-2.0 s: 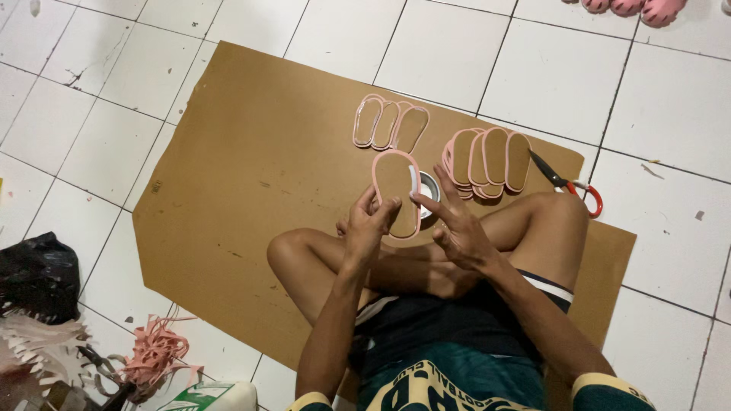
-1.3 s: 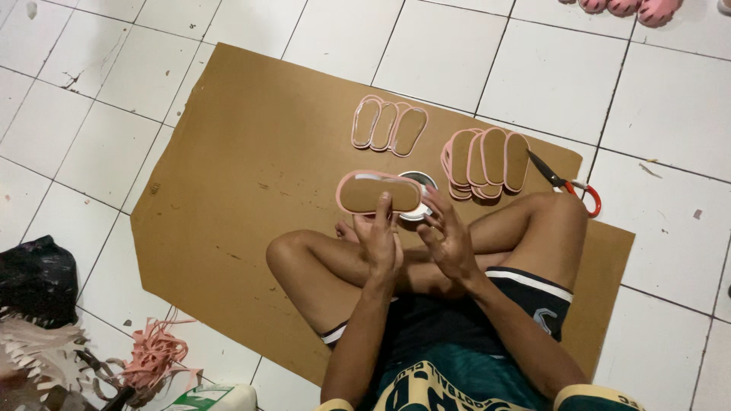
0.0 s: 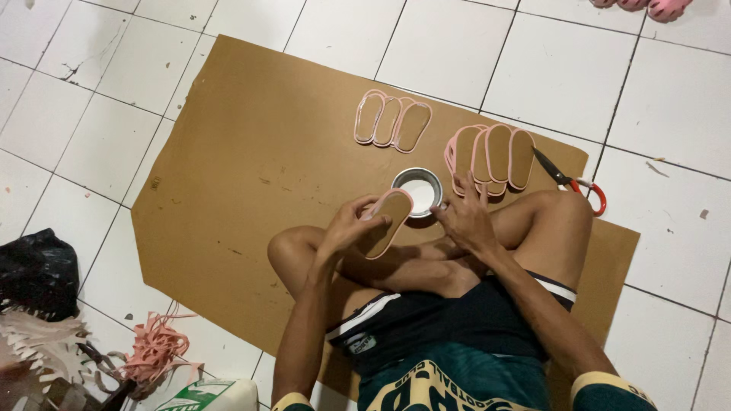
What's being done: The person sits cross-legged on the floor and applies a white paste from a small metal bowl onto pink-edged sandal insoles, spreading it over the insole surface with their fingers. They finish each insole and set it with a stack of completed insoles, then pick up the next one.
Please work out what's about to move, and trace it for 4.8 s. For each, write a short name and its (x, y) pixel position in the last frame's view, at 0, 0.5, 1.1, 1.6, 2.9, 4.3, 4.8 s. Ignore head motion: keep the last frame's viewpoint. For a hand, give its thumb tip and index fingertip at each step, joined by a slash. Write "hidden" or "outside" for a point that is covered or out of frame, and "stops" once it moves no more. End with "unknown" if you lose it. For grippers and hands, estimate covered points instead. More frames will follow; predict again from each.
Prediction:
pink-edged brown insole: (385, 224) (391, 236) (392, 234) (396, 226) (386, 203) (379, 190) (381, 192)
left hand: (387, 220)/(387, 202) (396, 233)/(400, 212) (397, 230)/(401, 210) (399, 216)/(398, 201) (384, 192)/(375, 178) (380, 200)/(373, 186) (387, 199)/(376, 181)
right hand: (429, 208)/(441, 195) (467, 223)/(420, 208) (461, 226)/(417, 206) (455, 242)/(418, 214) (413, 253)/(404, 212) (452, 228)/(417, 199) (439, 233)/(415, 197)

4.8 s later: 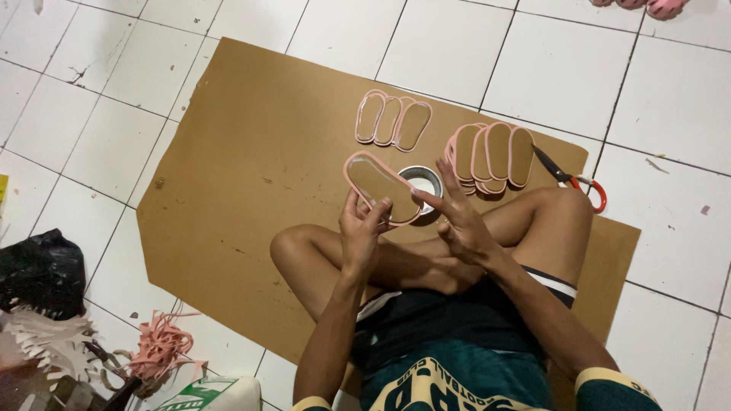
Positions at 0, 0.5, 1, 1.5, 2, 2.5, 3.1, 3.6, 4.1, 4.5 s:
pink-edged brown insole: (383, 190) (373, 194) (395, 231) (389, 228) (391, 223) (388, 212) (382, 198) (358, 189) (366, 212) (359, 227)
left hand: (388, 197)/(377, 179) (383, 200)/(372, 188) (404, 232)/(405, 206) (396, 223)/(403, 201) (395, 217)/(398, 196) (391, 202)/(393, 190) (382, 190)/(382, 178) (353, 185)/(344, 171) (356, 212)/(350, 201) (351, 232)/(346, 223)
right hand: (440, 230)/(416, 195) (433, 219)/(427, 180) (419, 217)/(421, 172) (432, 221)/(412, 198) (429, 218)/(412, 193) (421, 227)/(411, 200) (413, 221)/(407, 187) (404, 241)/(399, 211) (417, 215)/(427, 189) (414, 218)/(422, 189)

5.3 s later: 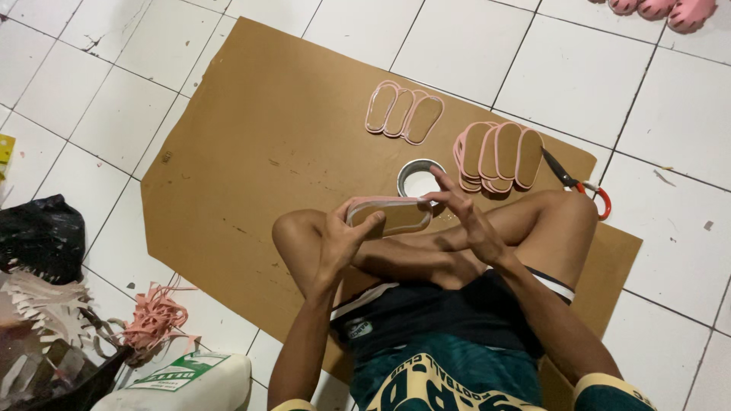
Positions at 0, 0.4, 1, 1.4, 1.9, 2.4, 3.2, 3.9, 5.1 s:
pink-edged brown insole: (388, 217) (390, 207) (387, 195) (365, 186) (403, 219) (399, 210) (400, 114) (407, 115) (407, 115)
pink-edged brown insole: (529, 159) (529, 159) (529, 159) (529, 159) (529, 159) (529, 159) (529, 159) (529, 154) (370, 195)
left hand: (382, 214)/(379, 205) (380, 210)/(373, 203) (385, 200)/(378, 184) (365, 191)/(351, 182) (389, 225)/(368, 188) (389, 208)/(388, 198) (406, 104)/(389, 88) (362, 172)/(364, 176) (373, 202)/(368, 192)
right hand: (471, 201)/(421, 200) (470, 202)/(428, 183) (443, 220)/(415, 198) (435, 228)/(410, 206) (423, 216)/(419, 187) (414, 224)/(419, 198) (462, 226)/(467, 207) (494, 167)/(540, 141) (406, 210)/(422, 173)

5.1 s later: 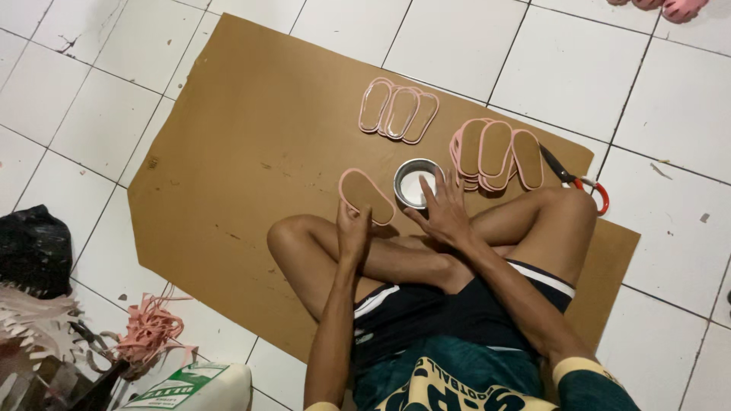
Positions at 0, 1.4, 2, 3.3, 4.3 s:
pink-edged brown insole: (367, 198) (401, 208) (395, 194) (388, 230) (397, 240)
left hand: (370, 203)/(364, 193) (397, 218)/(393, 191) (393, 203)/(388, 185) (390, 222)/(383, 211) (403, 229)/(408, 216)
right hand: (403, 210)/(418, 172) (457, 229)/(419, 195) (446, 244)/(418, 207) (410, 206)/(430, 167) (472, 218)/(421, 210)

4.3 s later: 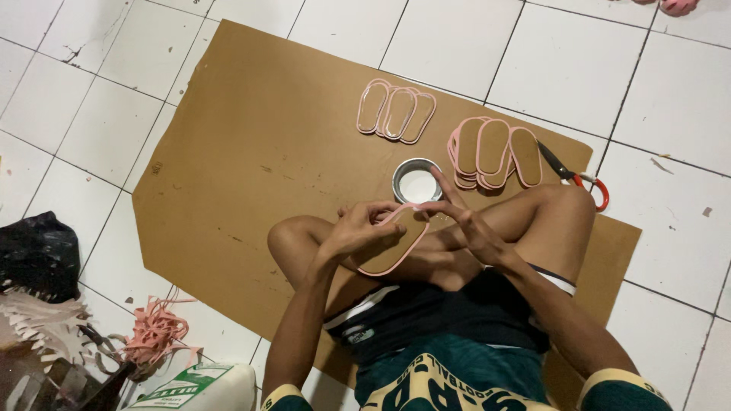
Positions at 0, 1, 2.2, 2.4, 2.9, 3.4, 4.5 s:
pink-edged brown insole: (394, 240) (397, 214) (385, 186) (377, 182) (372, 187) (369, 189) (352, 199)
left hand: (401, 229)/(407, 216) (392, 198)/(391, 183) (386, 194)/(377, 179) (380, 192)/(369, 173) (380, 192)/(366, 172) (378, 193)/(360, 178) (356, 203)/(349, 197)
right hand: (469, 216)/(419, 209) (448, 240)/(412, 216) (420, 231)/(408, 196) (413, 247)/(405, 208) (411, 237)/(408, 197) (408, 233)/(412, 189) (417, 212)/(428, 187)

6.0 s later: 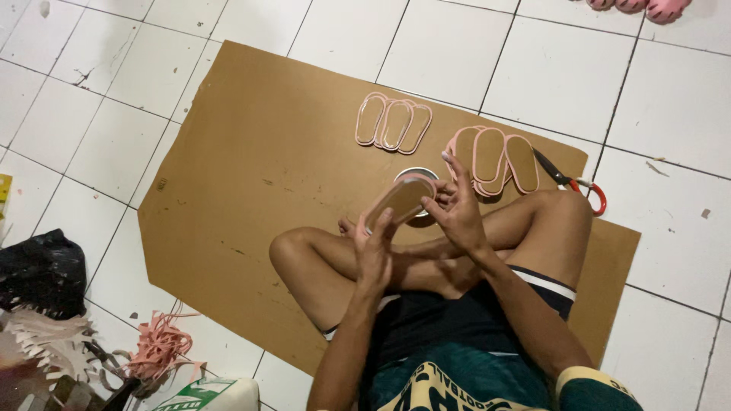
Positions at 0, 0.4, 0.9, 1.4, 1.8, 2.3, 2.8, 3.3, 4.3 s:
pink-edged brown insole: (400, 203) (396, 233) (394, 223) (384, 203) (375, 195) (358, 202) (364, 200) (371, 196) (407, 213)
left hand: (387, 211)/(382, 197) (395, 223)/(397, 205) (393, 210)/(396, 197) (381, 194)/(380, 180) (370, 187)/(366, 176) (350, 203)/(341, 198) (353, 198)/(347, 189) (361, 192)/(357, 179) (404, 223)/(398, 204)
right hand: (422, 201)/(445, 155) (434, 218)/(417, 198) (435, 226)/(421, 200) (424, 245)/(409, 215) (409, 240)/(401, 207) (407, 211)/(419, 190) (419, 224)/(430, 199) (458, 197)/(437, 194) (412, 215)/(417, 176)

